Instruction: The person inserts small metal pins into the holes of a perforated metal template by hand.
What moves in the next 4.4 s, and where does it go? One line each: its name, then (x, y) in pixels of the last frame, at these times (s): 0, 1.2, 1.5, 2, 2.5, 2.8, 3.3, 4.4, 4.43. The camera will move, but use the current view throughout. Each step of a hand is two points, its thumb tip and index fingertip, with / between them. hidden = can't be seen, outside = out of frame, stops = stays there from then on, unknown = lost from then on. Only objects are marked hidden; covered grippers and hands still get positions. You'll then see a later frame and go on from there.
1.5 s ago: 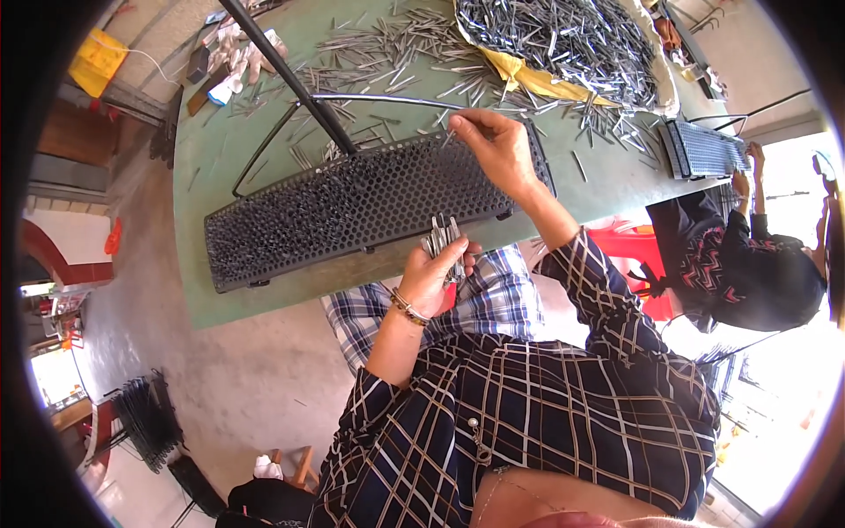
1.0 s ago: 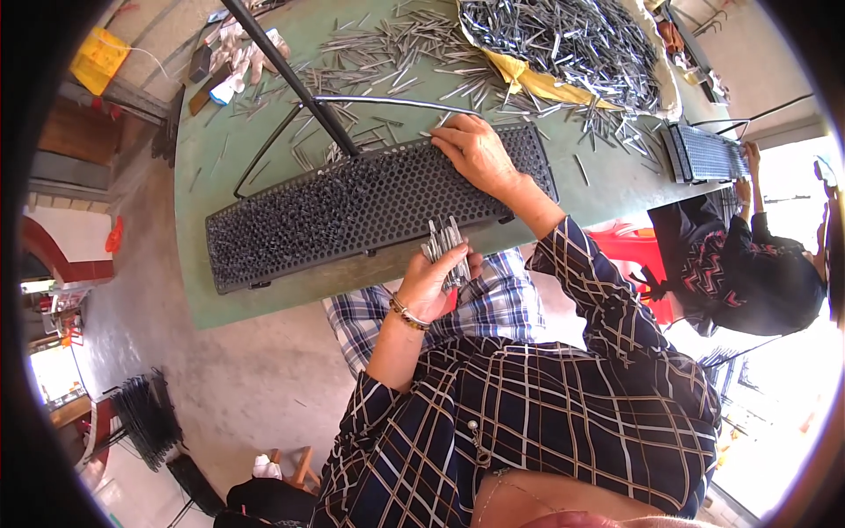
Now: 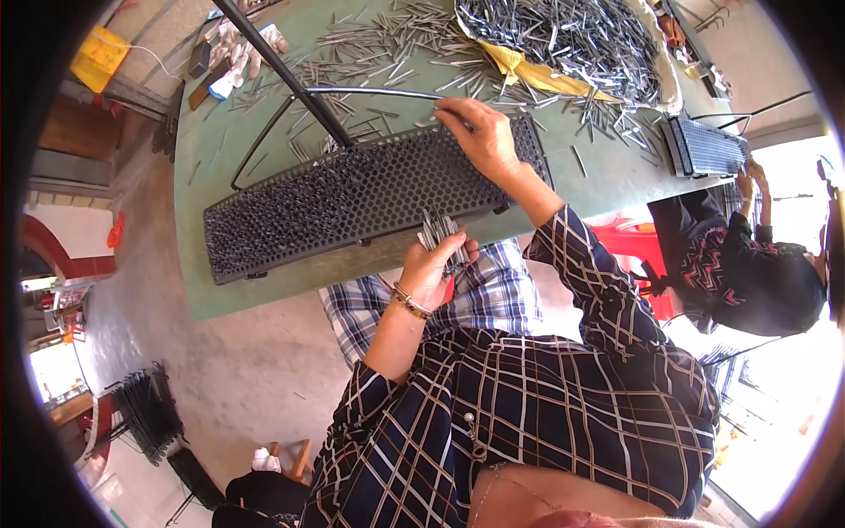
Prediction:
left hand: (458, 234)/(464, 230) (466, 235)/(471, 229) (459, 234)/(466, 231) (461, 235)/(467, 231) (465, 234)/(469, 228) (464, 234)/(467, 227) (459, 233)/(456, 226) (450, 223)/(449, 217) (449, 223)/(449, 217)
right hand: (445, 116)/(444, 104) (468, 108)/(470, 102) (462, 115)/(463, 108) (455, 126)/(456, 118) (458, 127)/(457, 119) (454, 122)/(459, 118) (453, 139)/(461, 131) (445, 204)/(444, 202) (445, 202)/(444, 200)

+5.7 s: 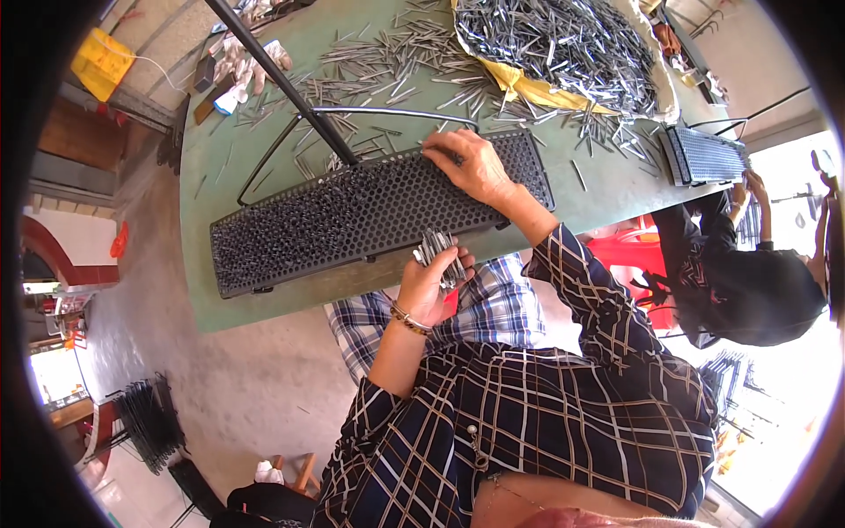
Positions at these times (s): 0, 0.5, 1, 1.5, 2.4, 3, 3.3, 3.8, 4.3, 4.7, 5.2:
right hand: (433, 155)/(431, 144) (430, 164)/(424, 151) (433, 154)/(429, 143) (449, 162)/(446, 149) (449, 134)/(447, 125) (442, 153)/(442, 142) (448, 219)/(448, 213) (462, 134)/(463, 125) (457, 141)/(455, 132) (464, 142)/(462, 133) (467, 135)/(463, 127)

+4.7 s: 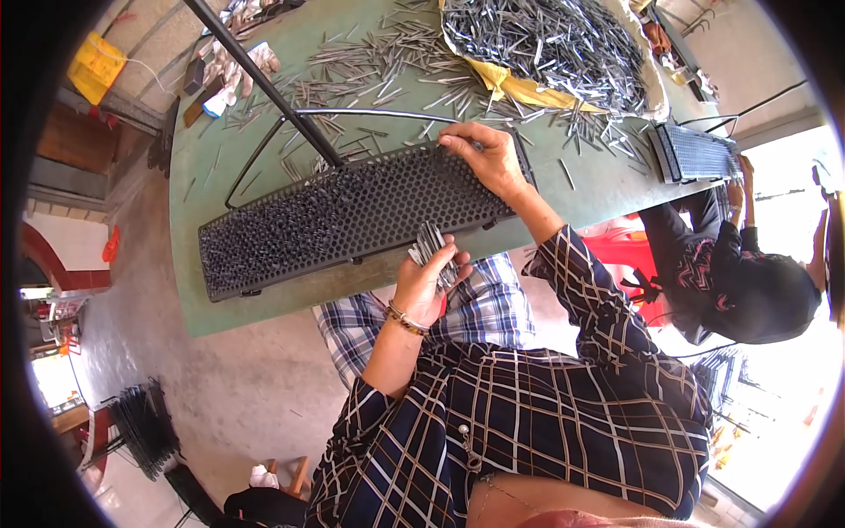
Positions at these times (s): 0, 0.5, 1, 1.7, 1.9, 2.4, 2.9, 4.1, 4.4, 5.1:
bundle of metal pins: (432, 249) (429, 250) (420, 245) (423, 243) (421, 244) (427, 250) (429, 251) (415, 245) (408, 249) (415, 249)
small metal pin: hidden hidden hidden (444, 243) (452, 192) hidden hidden hidden hidden hidden
small metal pin: hidden hidden hidden hidden hidden hidden hidden (434, 246) (432, 220) hidden
left hand: (451, 248)/(451, 242) (447, 247)/(450, 241) (430, 240)/(439, 235) (437, 240)/(442, 233) (434, 240)/(440, 237) (442, 248)/(449, 244) (441, 249)/(448, 244) (431, 245)/(437, 234) (424, 247)/(430, 238) (429, 249)/(434, 247)
right hand: (448, 142)/(446, 134) (451, 135)/(447, 128) (441, 208)/(434, 188) (442, 224)/(441, 222) (450, 175)/(452, 171) (441, 139)/(443, 130) (442, 143)/(443, 131) (430, 233)/(433, 229) (423, 200)/(422, 195) (400, 168)/(398, 157)

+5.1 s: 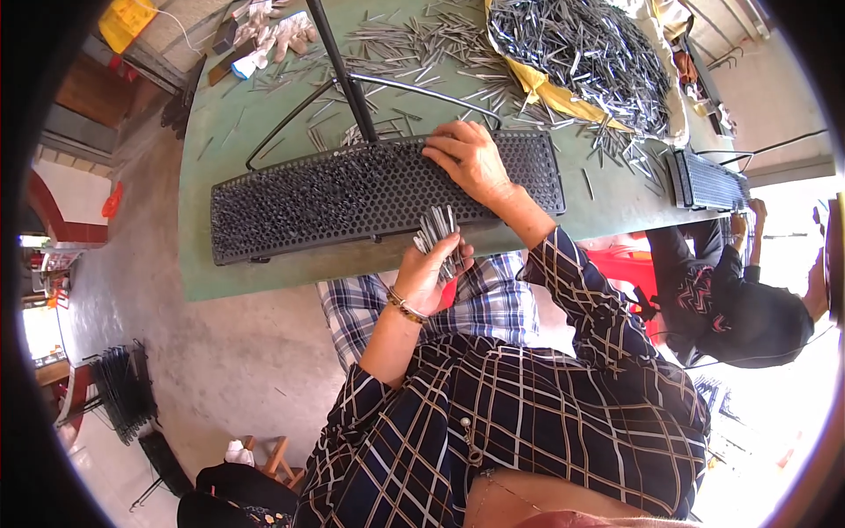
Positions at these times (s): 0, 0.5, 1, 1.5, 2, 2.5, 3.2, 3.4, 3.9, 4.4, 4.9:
bundle of metal pins: (438, 234) (431, 230) (433, 233) (434, 233) (437, 237) (438, 238) (439, 236) (438, 235) (425, 230) (416, 236) (420, 235)
left hand: (454, 235)/(457, 234) (450, 225)/(452, 224) (452, 229)/(456, 228) (453, 230)/(456, 230) (456, 235)/(459, 234) (457, 235)/(460, 234) (455, 237)/(462, 232) (451, 234)/(458, 228) (440, 228)/(446, 218) (432, 231)/(440, 228) (434, 233)/(444, 228)
right hand: (435, 152)/(435, 141) (448, 203)/(448, 202) (456, 133)/(455, 125) (453, 142)/(454, 133) (450, 146)/(451, 136) (445, 151)/(449, 141) (447, 153)/(444, 141) (451, 153)/(451, 140) (441, 209)/(442, 209) (420, 139)/(421, 132) (414, 147)/(416, 137)

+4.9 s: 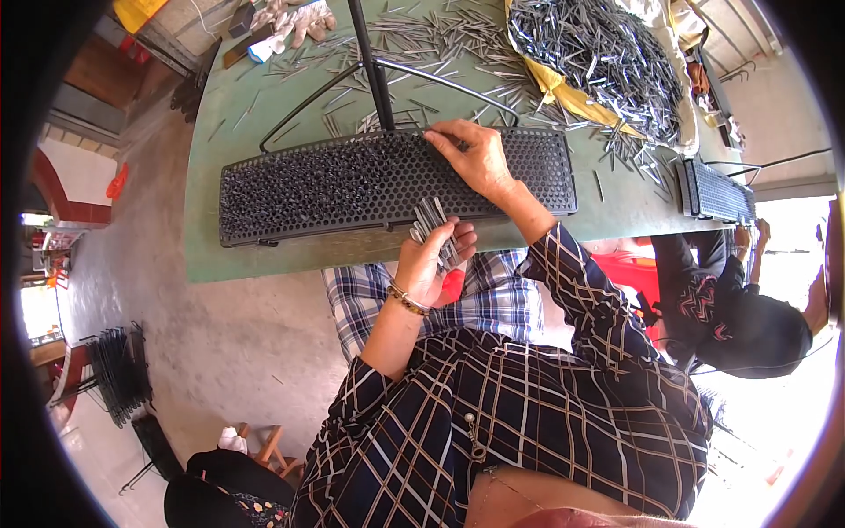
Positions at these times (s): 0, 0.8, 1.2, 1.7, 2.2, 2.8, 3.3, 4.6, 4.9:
right hand: (432, 138)/(434, 129) (432, 144)/(431, 127) (434, 151)/(430, 138) (451, 190)/(449, 190) (453, 133)/(456, 114) (446, 149)/(444, 134) (448, 154)/(445, 143) (466, 244)/(463, 219) (468, 200)/(467, 198)

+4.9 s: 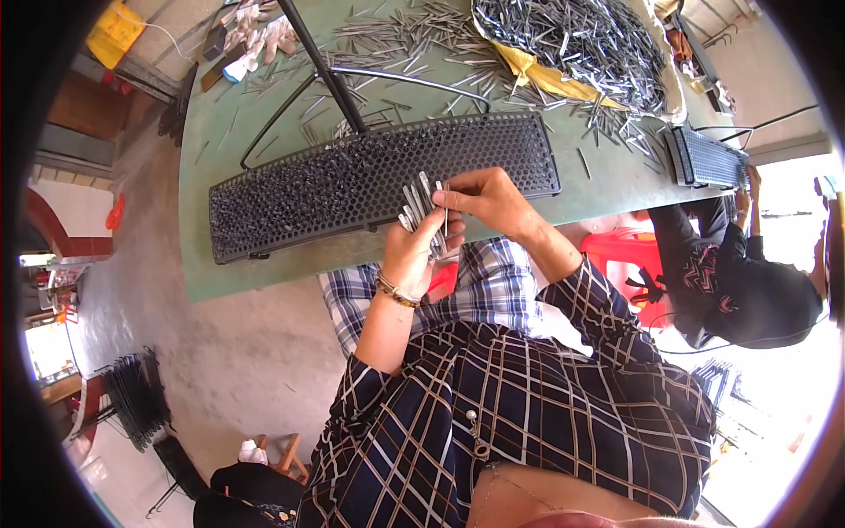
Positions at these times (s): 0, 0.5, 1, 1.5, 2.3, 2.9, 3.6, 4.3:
bundle of metal pins: (421, 211) (414, 211) (427, 221) (429, 220) (427, 221) (435, 219) (449, 218) (448, 207)
small metal pin: (444, 209) (443, 177) hidden hidden hidden hidden hidden hidden
small metal pin: hidden hidden hidden hidden hidden (459, 212) (474, 212) (481, 204)
left hand: (438, 208)/(446, 202) (435, 207)/(441, 203) (444, 220)/(451, 218) (445, 222)/(449, 218) (443, 219)/(448, 217) (456, 215)/(463, 212) (467, 220)/(472, 218) (467, 211)/(470, 210)
right hand: (445, 191)/(446, 190) (444, 167)/(444, 159) (429, 129)/(433, 119) (427, 138)/(429, 125) (425, 140)/(421, 128) (456, 189)/(458, 189) (469, 192)/(470, 192) (478, 189)/(477, 187)

